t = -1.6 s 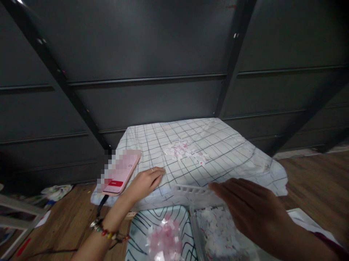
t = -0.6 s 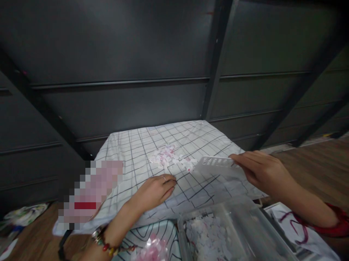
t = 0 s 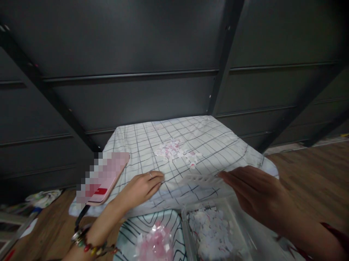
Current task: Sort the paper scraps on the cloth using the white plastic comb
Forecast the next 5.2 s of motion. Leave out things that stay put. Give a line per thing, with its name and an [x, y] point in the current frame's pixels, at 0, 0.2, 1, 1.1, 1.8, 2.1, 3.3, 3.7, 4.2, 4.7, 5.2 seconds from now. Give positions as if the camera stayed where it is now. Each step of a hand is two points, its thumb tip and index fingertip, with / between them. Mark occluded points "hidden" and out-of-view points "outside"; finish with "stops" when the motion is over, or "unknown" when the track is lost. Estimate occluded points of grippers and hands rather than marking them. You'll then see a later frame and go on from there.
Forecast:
white plastic comb: [197, 184] [199, 184] [217, 150] [217, 151] [228, 152] [228, 154] [230, 163] [223, 174] [209, 191] [201, 183] [219, 151]
left hand: [160, 183]/[165, 182] [154, 185]/[159, 184] [167, 179]/[172, 178] [168, 179]/[173, 179] [168, 178]/[173, 178] [168, 178]/[173, 178] [168, 179]/[173, 178] [167, 179]/[173, 178] [152, 182]/[158, 181] [154, 181]/[159, 179] [173, 178]/[178, 179]
right hand: [238, 181]/[220, 178] [233, 180]/[216, 176] [237, 145]/[226, 142] [238, 146]/[226, 143] [252, 150]/[240, 145] [250, 151]/[238, 148] [257, 157]/[241, 155] [253, 174]/[239, 170] [243, 195]/[223, 185] [235, 183]/[214, 178] [241, 148]/[229, 144]

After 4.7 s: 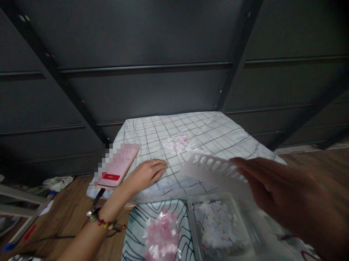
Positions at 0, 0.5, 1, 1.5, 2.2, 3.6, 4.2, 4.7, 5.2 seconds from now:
white plastic comb: [214, 172] [230, 145] [232, 143] [216, 145] [223, 146] [208, 150] [211, 154] [202, 155] [201, 160]
left hand: [163, 170]/[168, 170] [182, 169]/[187, 170] [182, 168]/[187, 169] [182, 168]/[186, 169] [182, 168]/[187, 168] [179, 167]/[183, 167] [160, 165]/[165, 166] [157, 168]/[162, 168] [157, 168]/[162, 168]
right hand: [250, 172]/[228, 167] [254, 142]/[242, 138] [256, 141]/[244, 137] [242, 143]/[225, 142] [250, 142]/[233, 142] [234, 146]/[218, 148] [232, 152]/[221, 155] [222, 154]/[210, 154] [230, 161]/[214, 160]

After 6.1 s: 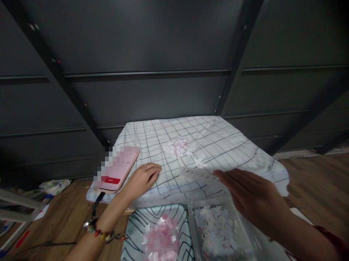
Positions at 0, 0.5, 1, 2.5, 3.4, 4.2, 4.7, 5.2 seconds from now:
white plastic comb: [203, 183] [223, 159] [227, 149] [243, 187] [194, 123] [201, 129] stops
left hand: [157, 172]/[163, 172] [159, 172]/[163, 172] [183, 171]/[186, 170] [182, 172]/[186, 171] [170, 137]/[165, 134] [170, 138]/[166, 135] [169, 138]/[167, 137] [168, 138]/[166, 138]
right hand: [232, 182]/[214, 175] [248, 157]/[235, 152] [246, 147]/[237, 144] [272, 172]/[253, 174] [204, 116]/[200, 115] [207, 120]/[204, 121] stops

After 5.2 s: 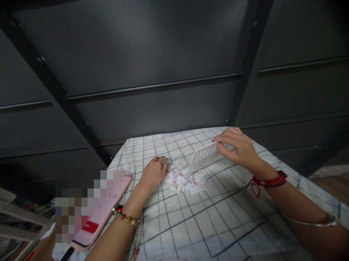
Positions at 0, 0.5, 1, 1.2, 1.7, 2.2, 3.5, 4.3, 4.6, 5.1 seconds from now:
white plastic comb: [206, 157] [209, 157] [213, 164] [212, 169] [215, 169] [216, 165] [212, 182] [208, 178] [199, 181] [212, 173]
right hand: [216, 143]/[213, 146] [219, 143]/[216, 146] [219, 146]/[217, 150] [218, 149]/[216, 154] [219, 149]/[218, 154] [221, 148]/[219, 152] [213, 159]/[214, 166] [213, 157]/[212, 163] [207, 161]/[206, 166] [214, 156]/[214, 162]

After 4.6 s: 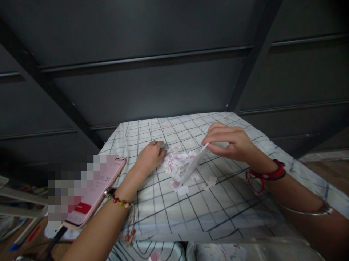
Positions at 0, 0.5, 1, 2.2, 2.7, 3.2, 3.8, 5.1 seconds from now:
white plastic comb: [195, 165] [210, 156] [194, 166] [213, 158] [214, 157] [213, 157] [247, 177] [231, 168]
left hand: [164, 150]/[165, 147] [163, 150]/[165, 147] [164, 149]/[166, 146] [176, 159]/[179, 150] [176, 158]/[179, 151] [175, 157]/[179, 152] [181, 164]/[185, 157] [178, 159]/[185, 157]
right hand: [206, 143]/[203, 149] [214, 138]/[214, 144] [208, 146]/[206, 152] [220, 135]/[218, 140] [220, 136]/[220, 141] [220, 136]/[219, 141] [267, 161]/[262, 161] [265, 164]/[256, 162]

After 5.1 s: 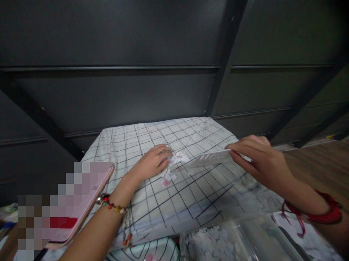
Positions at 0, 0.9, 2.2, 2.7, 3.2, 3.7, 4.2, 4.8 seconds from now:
white plastic comb: [210, 160] [211, 149] [222, 167] [240, 190] [251, 205] [256, 208] [206, 153] [200, 158]
left hand: [168, 160]/[174, 158] [170, 160]/[175, 158] [172, 162]/[178, 161] [177, 168]/[182, 164] [171, 161]/[177, 159] [176, 166]/[182, 164] [160, 154]/[164, 151] [161, 154]/[165, 152]
right hand: [231, 154]/[226, 153] [227, 143]/[224, 143] [240, 155]/[237, 157] [260, 173]/[256, 174] [271, 186]/[264, 186] [282, 194]/[277, 193] [222, 145]/[218, 146] [215, 151]/[212, 152]

